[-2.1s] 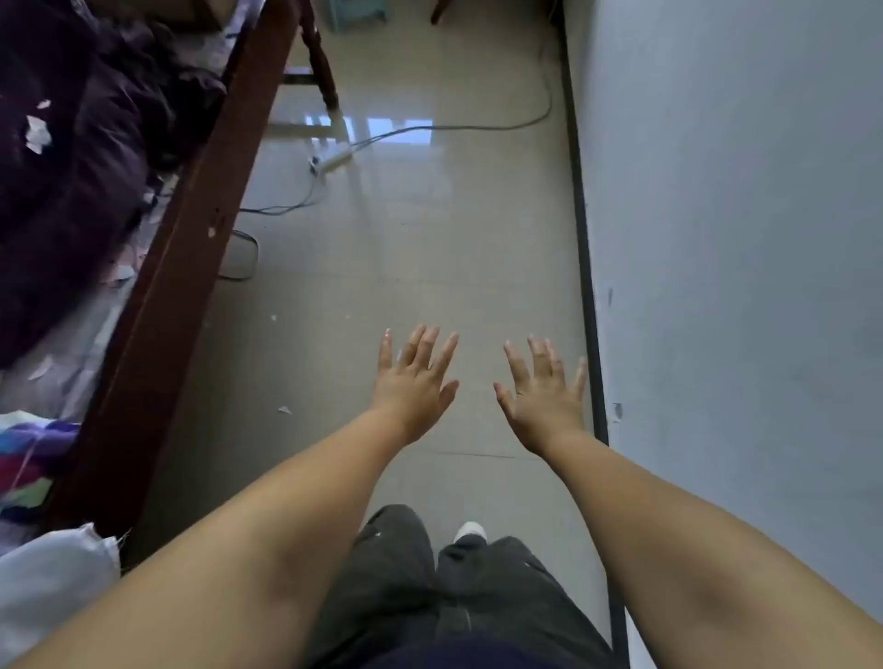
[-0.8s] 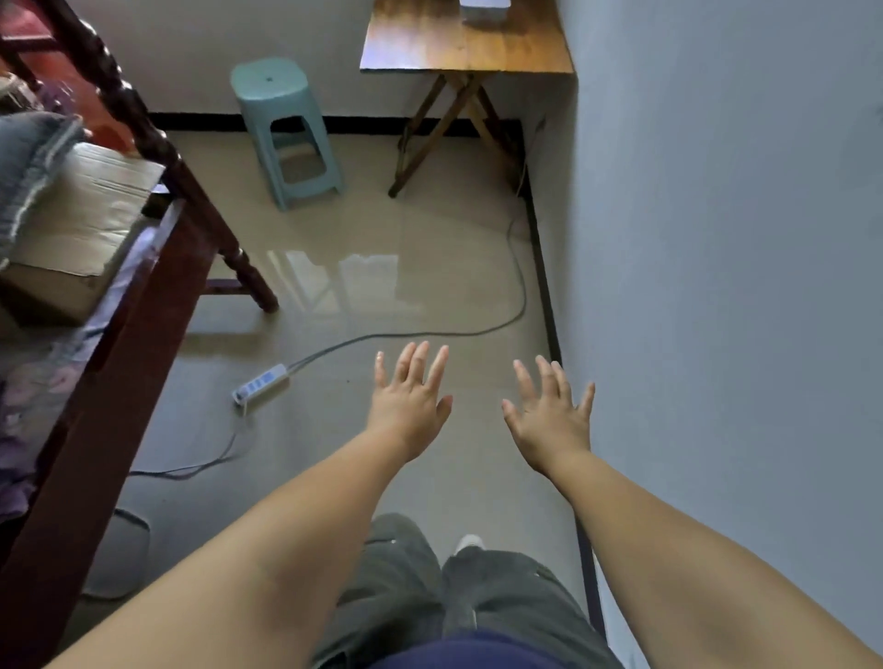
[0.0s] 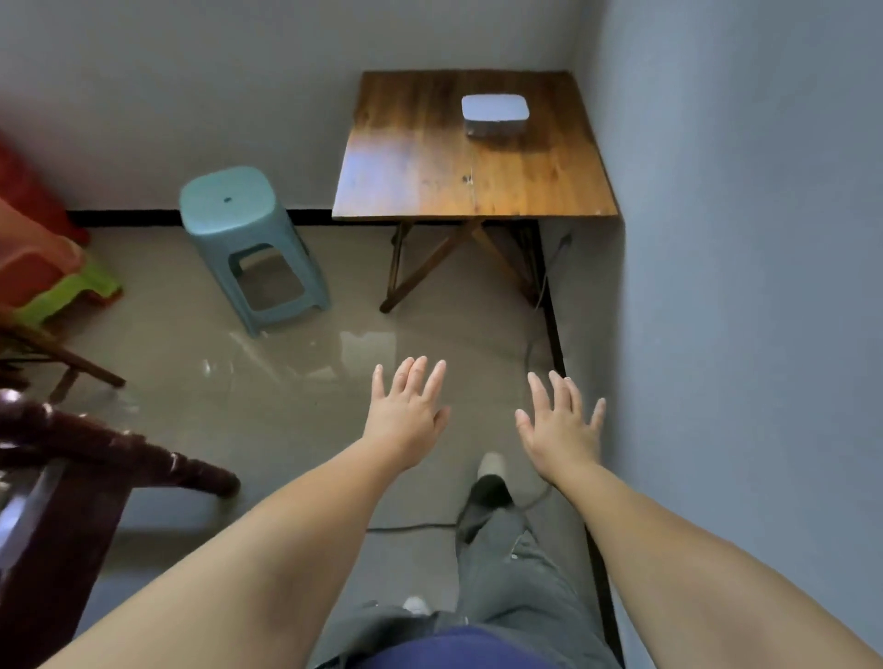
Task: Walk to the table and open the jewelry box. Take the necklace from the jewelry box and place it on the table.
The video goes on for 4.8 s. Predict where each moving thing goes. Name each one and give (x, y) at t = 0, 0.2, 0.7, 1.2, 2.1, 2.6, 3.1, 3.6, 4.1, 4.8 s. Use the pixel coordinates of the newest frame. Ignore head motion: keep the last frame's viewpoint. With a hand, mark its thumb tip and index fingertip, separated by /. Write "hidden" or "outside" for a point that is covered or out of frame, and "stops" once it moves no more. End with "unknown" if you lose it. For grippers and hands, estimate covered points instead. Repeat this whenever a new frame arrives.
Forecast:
white hinged jewelry box lid: (494, 108) (494, 108) (494, 108) (494, 109) (493, 94) (489, 83) stops
silver necklace with round pale pendant: hidden hidden hidden hidden (470, 115) (470, 116) (469, 117) (468, 118) (466, 79) (420, 155)
left hand: (445, 401)/(438, 356) (453, 298)/(443, 265) (472, 160)/(460, 142) (470, 100)/(464, 109) (461, 129)/(461, 124) (461, 123)/(462, 118) (463, 125)/(461, 122) (464, 122)/(463, 118) (473, 89)/(468, 89) (415, 132)/(403, 134)
right hand: (523, 406)/(536, 372) (528, 301)/(535, 275) (515, 166)/(520, 150) (493, 133)/(493, 112) (515, 86)/(520, 77) (465, 114)/(465, 119) (469, 114)/(467, 117) (468, 115)/(467, 114) (464, 76)/(459, 78) (429, 175)/(426, 177)

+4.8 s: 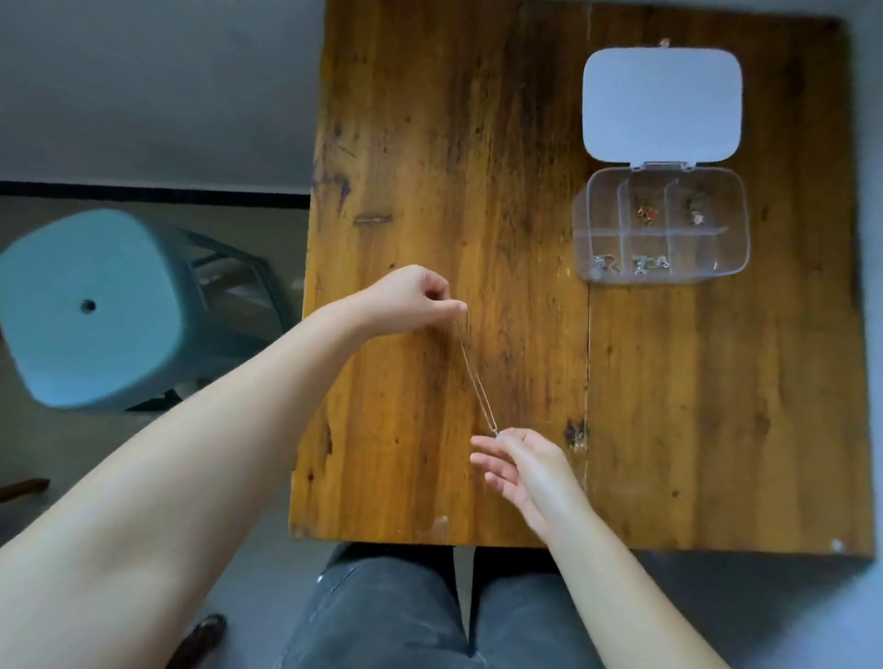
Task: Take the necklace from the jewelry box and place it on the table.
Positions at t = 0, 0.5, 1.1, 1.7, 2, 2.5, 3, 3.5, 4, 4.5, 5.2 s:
silver necklace with round pale pendant: (477, 379) (449, 383) (472, 331) stops
gold necklace with red pendant: (646, 212) (646, 212) (647, 211) (701, 204) (708, 246) (518, 390) (540, 406) stops
thin necklace with white flower pendant: (695, 211) (695, 211) (695, 211) (695, 211) (695, 211) (695, 211) (695, 211) (708, 215) (726, 222) (621, 365) (561, 402)
left hand: (467, 305)/(438, 321) (465, 298)/(459, 276) (598, 268)/(591, 255) (650, 243)/(656, 190) (662, 239)/(640, 277) (530, 328)/(508, 320) (593, 286)/(598, 239) (605, 271)/(592, 263) (698, 252)/(708, 202) (594, 288)/(566, 311) (577, 308)/(569, 287)
right hand: (494, 437)/(488, 435) (444, 460)/(437, 478) (653, 200)/(654, 188) (698, 195)/(681, 195) (727, 254)/(714, 231) (520, 445)/(519, 446) (691, 294)/(678, 294) (711, 208)/(715, 213) (724, 223)/(718, 209) (630, 402)/(625, 410) (601, 422)/(607, 457)

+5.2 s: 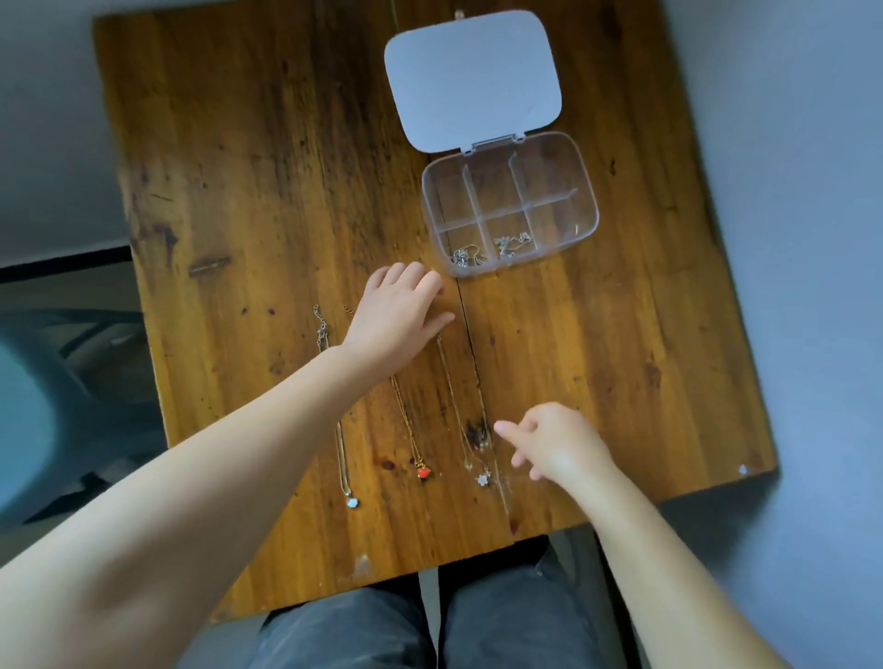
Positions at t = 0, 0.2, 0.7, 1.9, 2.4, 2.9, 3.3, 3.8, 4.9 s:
silver necklace with round white pendant: (468, 255) (468, 255) hidden (531, 391) (516, 387) stops
silver necklace with small sparkly pendant: (512, 244) (512, 244) (512, 244) (512, 244) (512, 244) (512, 244) (506, 247) (573, 217) (591, 380)
left hand: (448, 309)/(436, 288) (458, 279)/(446, 243) (455, 267)/(443, 246) (504, 315)/(489, 334) (496, 293)/(485, 290) (465, 271)/(457, 271) (466, 271)/(457, 268) (580, 235)/(574, 201) (570, 307)/(564, 287)
right hand: (496, 418)/(509, 451) (504, 241)/(485, 237) (454, 263)/(446, 265) (538, 457)/(534, 446) (557, 396)/(543, 397) (533, 224)/(522, 225) (531, 222)/(531, 228) (584, 194)/(574, 194) (612, 434)/(610, 436)

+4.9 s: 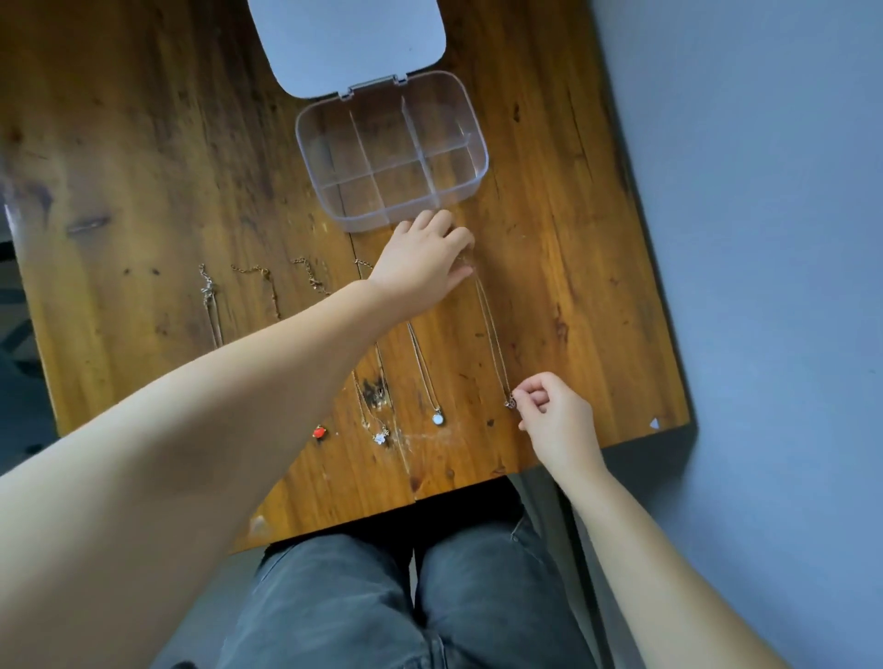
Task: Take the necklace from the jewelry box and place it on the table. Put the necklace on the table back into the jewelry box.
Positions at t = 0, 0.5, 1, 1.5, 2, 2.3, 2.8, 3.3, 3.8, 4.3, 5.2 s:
silver necklace with round pale pendant: (214, 314) (214, 314) (214, 314) (235, 281) (349, 125) (343, 83) (340, 159) (344, 150) stops
gold necklace with red pendant: (272, 297) (272, 297) (272, 297) (272, 297) (272, 297) (272, 297) (272, 297) (303, 351) (322, 205) (350, 179) (389, 142)
left hand: (469, 259)/(465, 240) (237, 419)/(211, 419) (217, 422)/(218, 428) (162, 329)/(167, 319) (251, 141)/(266, 149) (293, 87)/(309, 98) (255, 210)/(273, 217) (325, 413)/(308, 408) (297, 257)/(295, 264) (358, 121)/(379, 118) (390, 284)/(397, 279)
right hand: (516, 389)/(515, 392) (251, 345)/(244, 342) (255, 405)/(234, 393) (221, 261)/(215, 266) outside/(417, 2) outside (333, 115)/(323, 130) (274, 303)/(278, 292) (331, 168)/(335, 174) (399, 100)/(386, 88) (432, 414)/(439, 405)

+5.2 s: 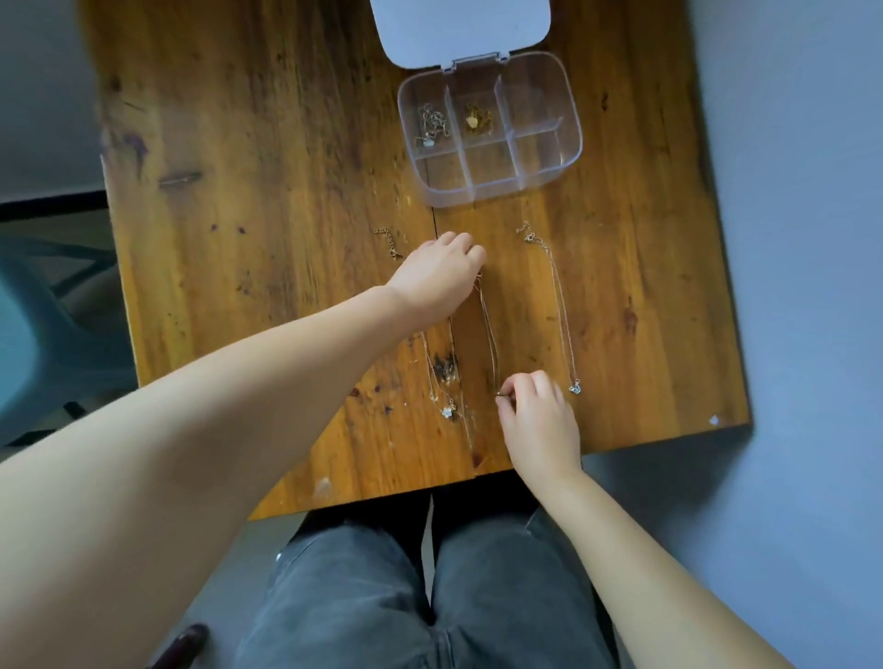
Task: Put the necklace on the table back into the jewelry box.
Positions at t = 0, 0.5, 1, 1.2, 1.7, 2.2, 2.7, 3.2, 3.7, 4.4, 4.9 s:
thin necklace with white flower pendant: (428, 352) (428, 352) (428, 352) (428, 352) (428, 352) (428, 352) (428, 352) (428, 352) (421, 330) (624, 300) (667, 289)
silver necklace with round white pendant: (490, 335) (474, 164) (447, 181) (437, 186) stops
silver necklace with small sparkly pendant: (559, 306) (559, 306) (559, 306) (559, 306) (566, 311) (610, 242) (540, 113) (489, 179) stops
left hand: (468, 262)/(473, 258) (440, 126)/(444, 127) (448, 175)/(447, 163) (536, 233)/(541, 217) (531, 232)/(525, 230) (606, 209)/(609, 213) (463, 120)/(478, 122) (452, 154)/(462, 155) (399, 269)/(403, 257) (600, 202)/(602, 207) (649, 203)/(649, 203)
right hand: (497, 394)/(503, 386) (496, 169)/(498, 170) (517, 169)/(510, 165) (607, 293)/(599, 288) (571, 385)/(577, 386) (545, 283)/(581, 238) (600, 63)/(585, 71) (531, 151)/(511, 161) (441, 400)/(452, 379) (630, 377)/(635, 374) (679, 339)/(681, 336)

